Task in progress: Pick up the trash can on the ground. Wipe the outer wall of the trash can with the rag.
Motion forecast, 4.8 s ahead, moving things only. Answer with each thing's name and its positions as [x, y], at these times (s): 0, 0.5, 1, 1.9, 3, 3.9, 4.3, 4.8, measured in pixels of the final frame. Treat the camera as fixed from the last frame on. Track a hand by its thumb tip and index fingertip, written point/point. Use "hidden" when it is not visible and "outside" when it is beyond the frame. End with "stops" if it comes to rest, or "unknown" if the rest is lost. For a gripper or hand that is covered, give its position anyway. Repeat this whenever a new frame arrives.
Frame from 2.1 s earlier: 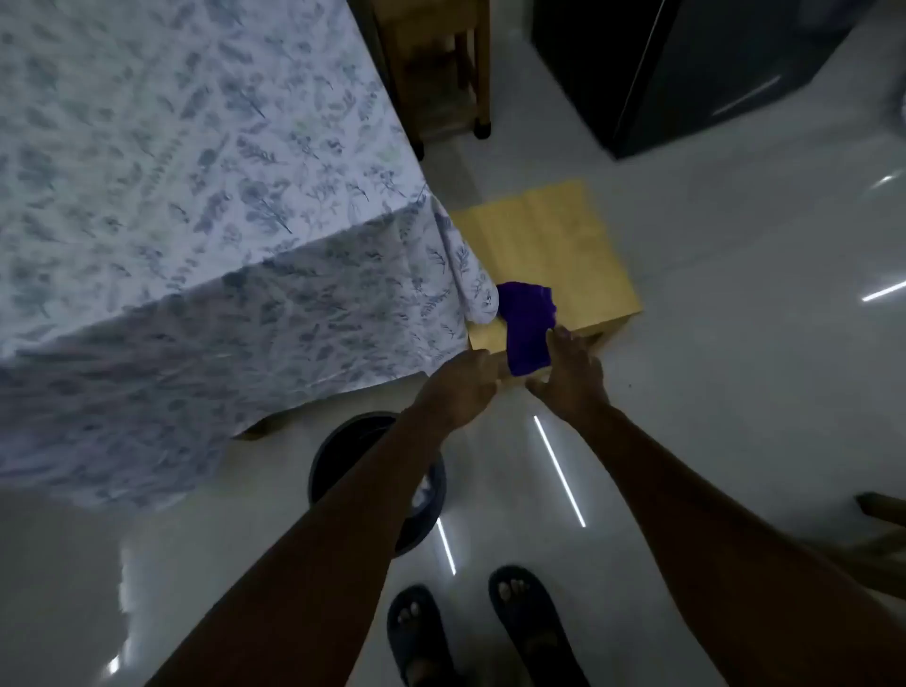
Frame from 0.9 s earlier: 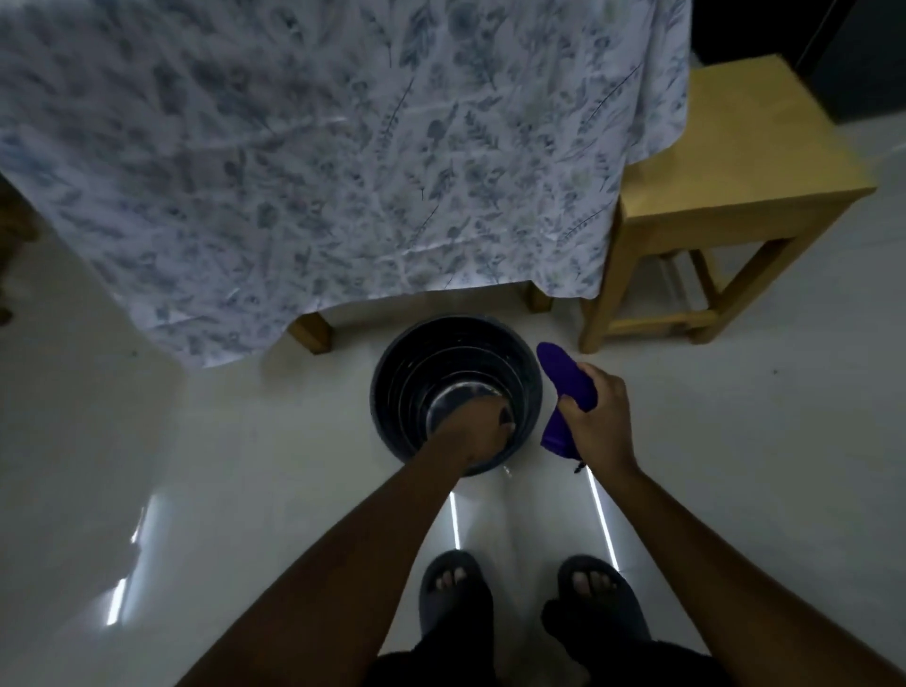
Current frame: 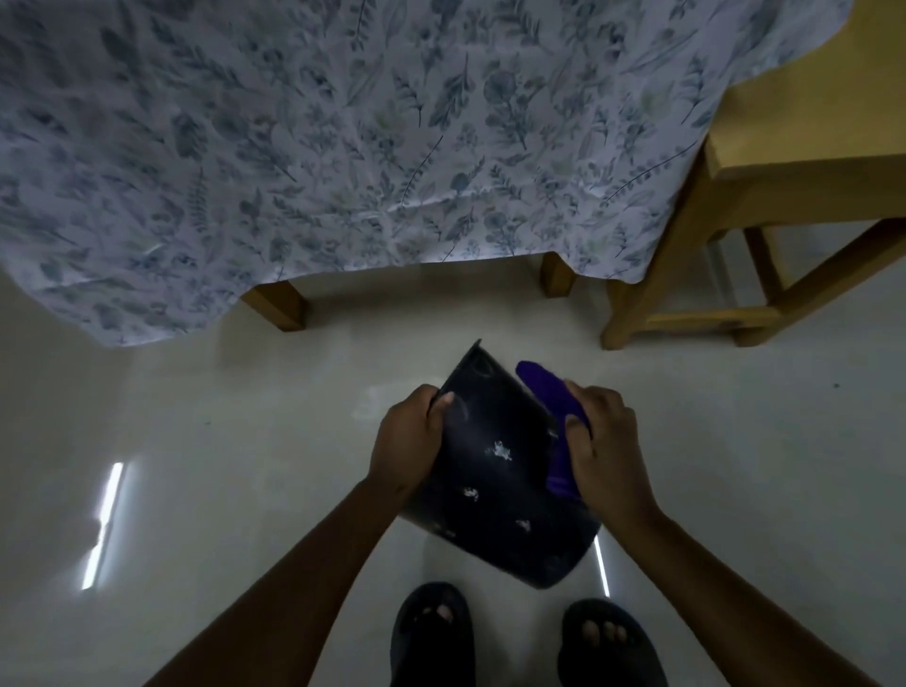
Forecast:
purple rag: [556, 421] [528, 428] [528, 477] [519, 476] [531, 458] [525, 468] [529, 463] [525, 475]
black plastic trash can: [498, 472] [495, 479] [505, 470] [504, 471] [495, 481] [506, 450] stops
left hand: [446, 392]/[444, 410] [460, 391]/[449, 411] [461, 388]/[454, 410] [460, 384]/[453, 409] [452, 378]/[450, 401] [462, 388]/[455, 402] [459, 391]/[452, 404] [467, 381]/[462, 391]
right hand: [574, 417]/[569, 384] [520, 462]/[514, 421] [512, 498]/[517, 447] [491, 503]/[499, 449] [520, 469]/[527, 428] [513, 483]/[520, 436] [513, 479]/[521, 433] [507, 497]/[515, 450]

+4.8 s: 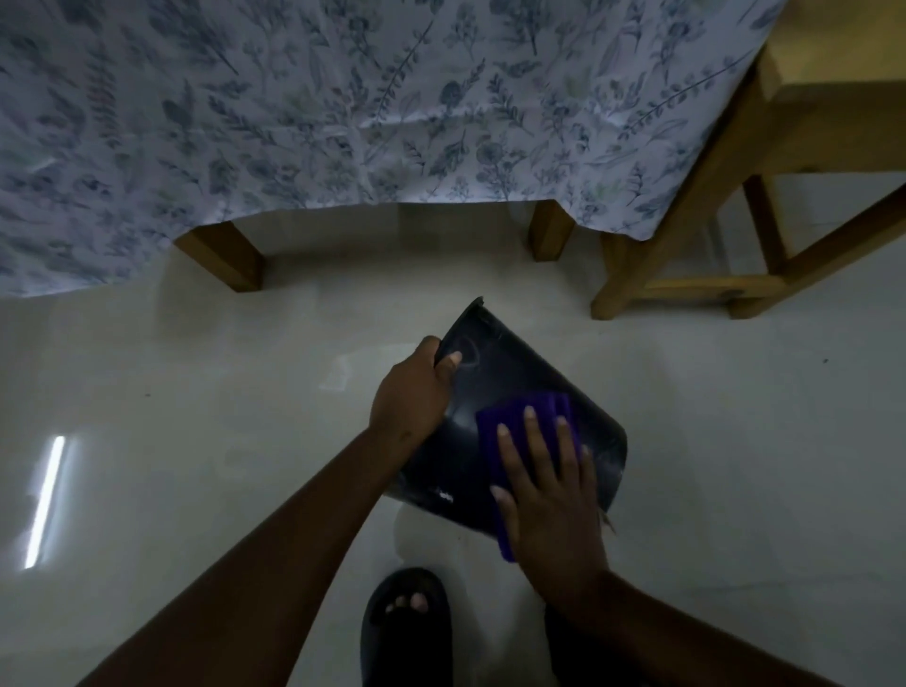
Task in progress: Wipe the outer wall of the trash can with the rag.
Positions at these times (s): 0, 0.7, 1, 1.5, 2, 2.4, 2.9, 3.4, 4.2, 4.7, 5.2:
purple rag: [521, 456] [556, 399] [522, 430] [519, 410] [522, 400] [515, 395] [517, 394] [506, 401] [535, 383] [525, 375] [523, 379]
black plastic trash can: [503, 425] [509, 421] [502, 444] [502, 441] [498, 447] [495, 448] [495, 449] [496, 448] [508, 428] [505, 427] [500, 432]
left hand: [453, 347]/[446, 359] [449, 368]/[446, 382] [452, 342]/[443, 373] [458, 330]/[448, 359] [451, 336]/[442, 364] [448, 335]/[440, 360] [446, 339]/[437, 364] [447, 336]/[440, 361] [456, 358]/[450, 377] [450, 336]/[446, 359] [446, 343]/[441, 369]
right hand: [499, 481]/[508, 426] [554, 351]/[556, 329] [501, 444]/[509, 388] [504, 419]/[511, 370] [521, 373]/[531, 345] [513, 370]/[519, 343] [519, 365]/[525, 343] [499, 394]/[508, 355] [528, 354]/[531, 325] [524, 349]/[528, 326] [519, 361]/[526, 335]

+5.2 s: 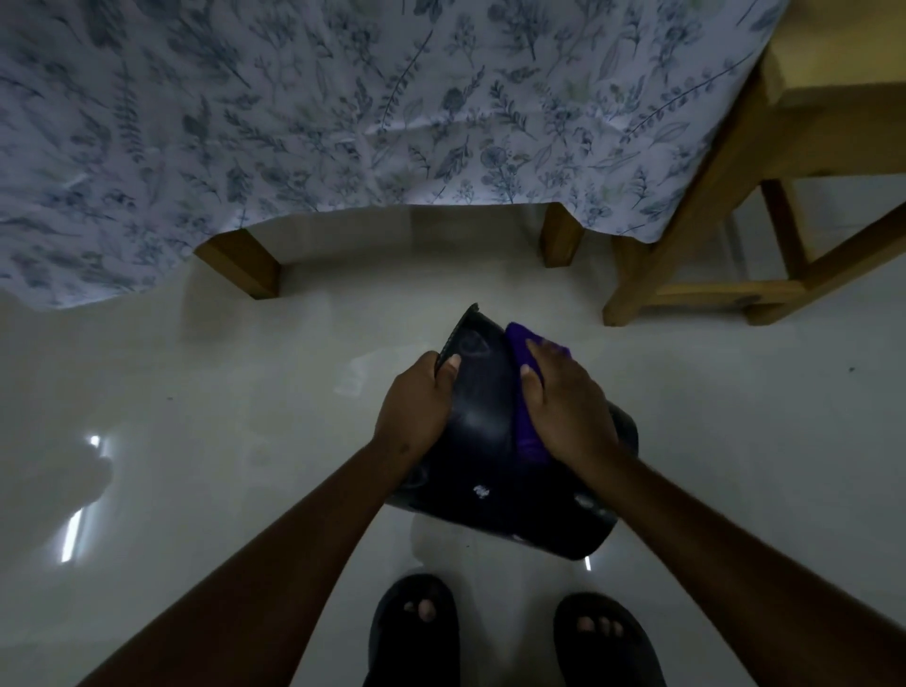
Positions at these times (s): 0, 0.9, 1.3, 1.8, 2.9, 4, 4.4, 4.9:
purple rag: [529, 388] [545, 421] [542, 404] [555, 403] [562, 405] [533, 442] [546, 418] [541, 392]
black plastic trash can: [505, 441] [504, 471] [509, 464] [520, 449] [521, 449] [515, 455] [506, 461] [511, 443]
left hand: [451, 352]/[447, 378] [469, 380]/[457, 403] [492, 349]/[479, 372] [487, 340]/[477, 360] [494, 355]/[475, 378] [494, 340]/[477, 361] [486, 362]/[480, 371] [487, 354]/[475, 368]
right hand: [525, 370]/[534, 344] [551, 393]/[556, 363] [545, 372]/[558, 348] [542, 404]/[562, 369] [547, 411]/[567, 368] [511, 459]/[524, 404] [534, 417]/[546, 373] [538, 369]/[553, 338]

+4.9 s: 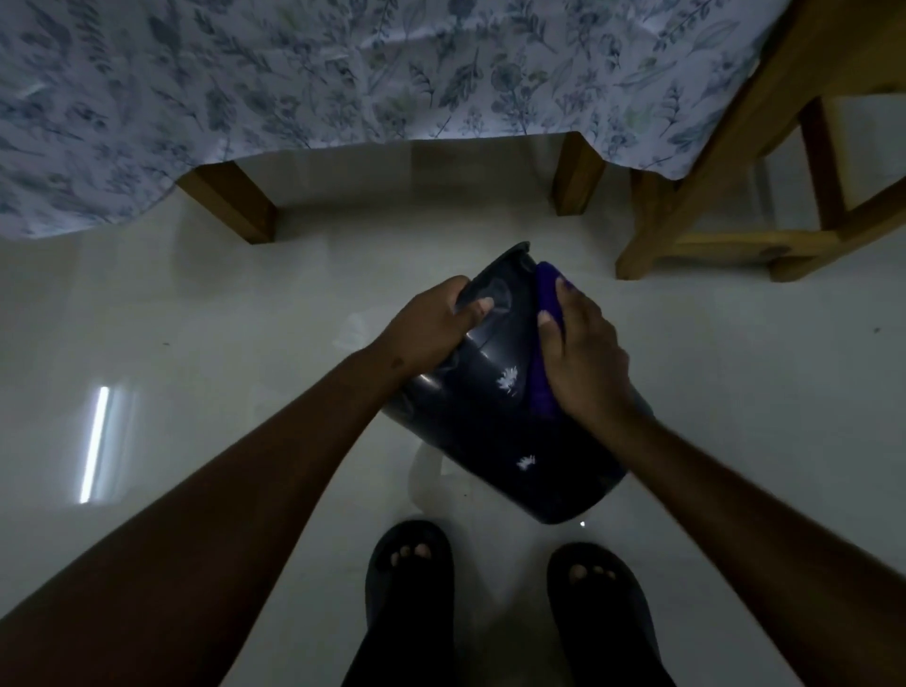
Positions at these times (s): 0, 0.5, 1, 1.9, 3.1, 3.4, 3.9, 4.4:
purple rag: [546, 340] [547, 338] [570, 333] [559, 346] [535, 379] [555, 342] [546, 340] [554, 331]
black plastic trash can: [512, 390] [513, 388] [527, 371] [519, 377] [518, 379] [513, 382] stops
left hand: [490, 295]/[476, 311] [491, 286]/[479, 300] [481, 286]/[478, 300] [472, 286]/[464, 313] [470, 283]/[461, 309] [464, 288]/[456, 317] [467, 281]/[458, 309] [479, 304]/[479, 299]
right hand: [544, 314]/[562, 283] [539, 332]/[555, 290] [567, 319]/[582, 290] [568, 300]/[572, 279] [505, 407]/[517, 345] [545, 323]/[559, 287] [536, 328]/[552, 288] [542, 302]/[549, 269]

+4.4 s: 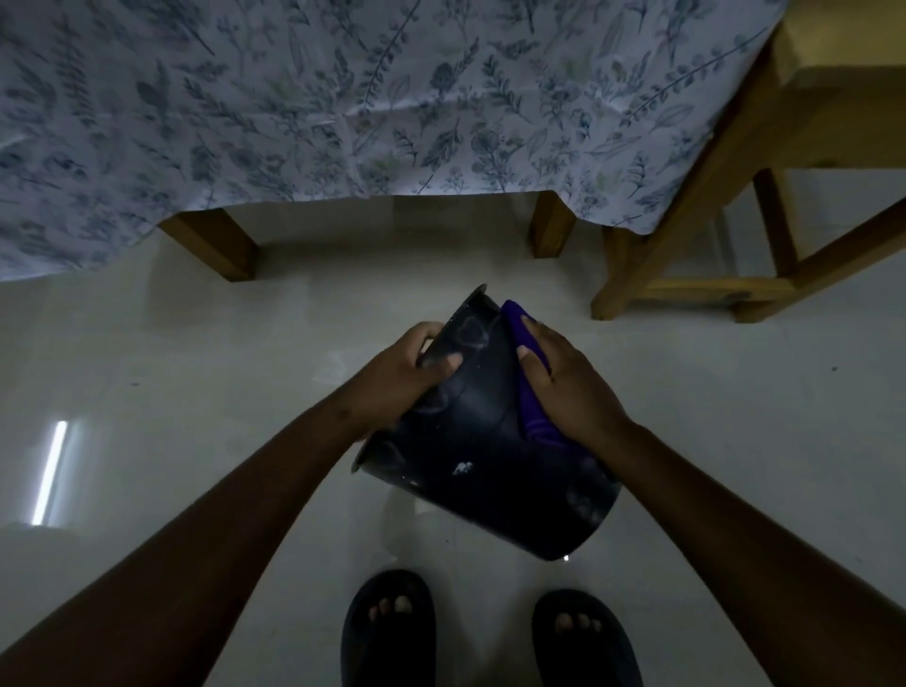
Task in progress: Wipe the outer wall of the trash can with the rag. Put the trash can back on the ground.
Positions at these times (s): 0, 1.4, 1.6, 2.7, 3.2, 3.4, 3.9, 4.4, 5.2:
purple rag: [534, 375] [515, 402] [528, 373] [537, 378] [527, 366] [491, 435] [504, 399] [539, 382] [555, 357]
black plastic trash can: [490, 429] [501, 409] [500, 406] [500, 403] [497, 407] [505, 395] [496, 401] [492, 420] [402, 335]
left hand: [461, 352]/[461, 346] [451, 322]/[446, 348] [453, 313]/[446, 341] [450, 314]/[448, 338] [452, 310]/[451, 336] [455, 303]/[452, 324] [445, 314]/[445, 338] [430, 344]/[428, 375] [451, 421]/[441, 405]
right hand: [521, 348]/[528, 315] [500, 425]/[502, 372] [520, 365]/[528, 324] [515, 386]/[532, 338] [516, 356]/[527, 316] [474, 499]/[467, 432] [474, 436]/[486, 371] [540, 339]/[534, 325] [571, 330]/[561, 293]

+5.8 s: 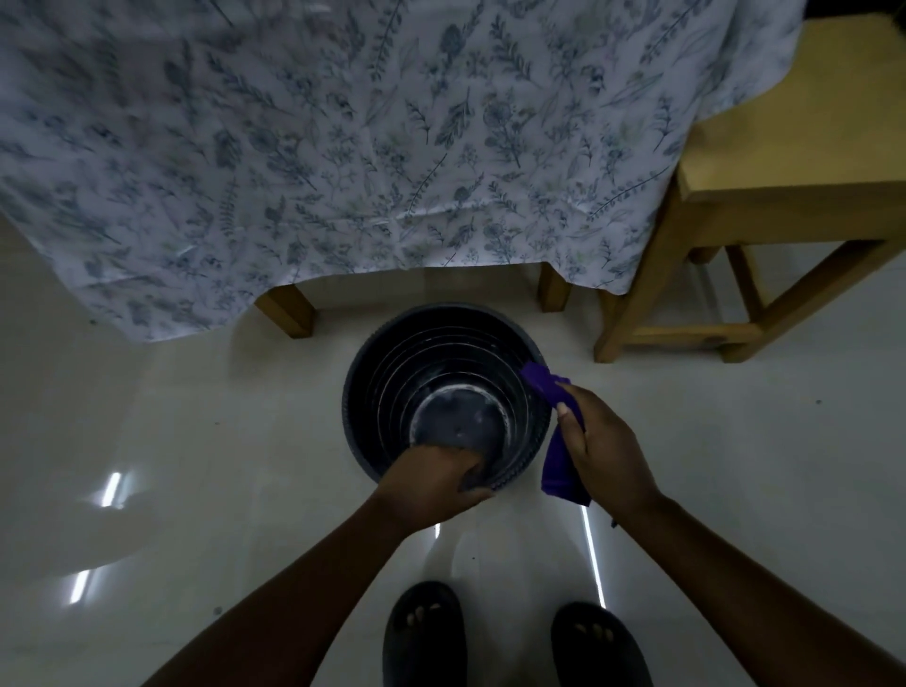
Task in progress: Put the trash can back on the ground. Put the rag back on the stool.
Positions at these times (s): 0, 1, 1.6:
purple rag: [561, 433] [803, 140] [817, 112]
black plastic trash can: [447, 399] [459, 379] [459, 379]
left hand: [495, 488]/[475, 472] [631, 244]/[621, 225] [707, 132]/[682, 112]
right hand: [561, 407]/[549, 386] [820, 118]/[833, 101] [800, 133]/[842, 75]

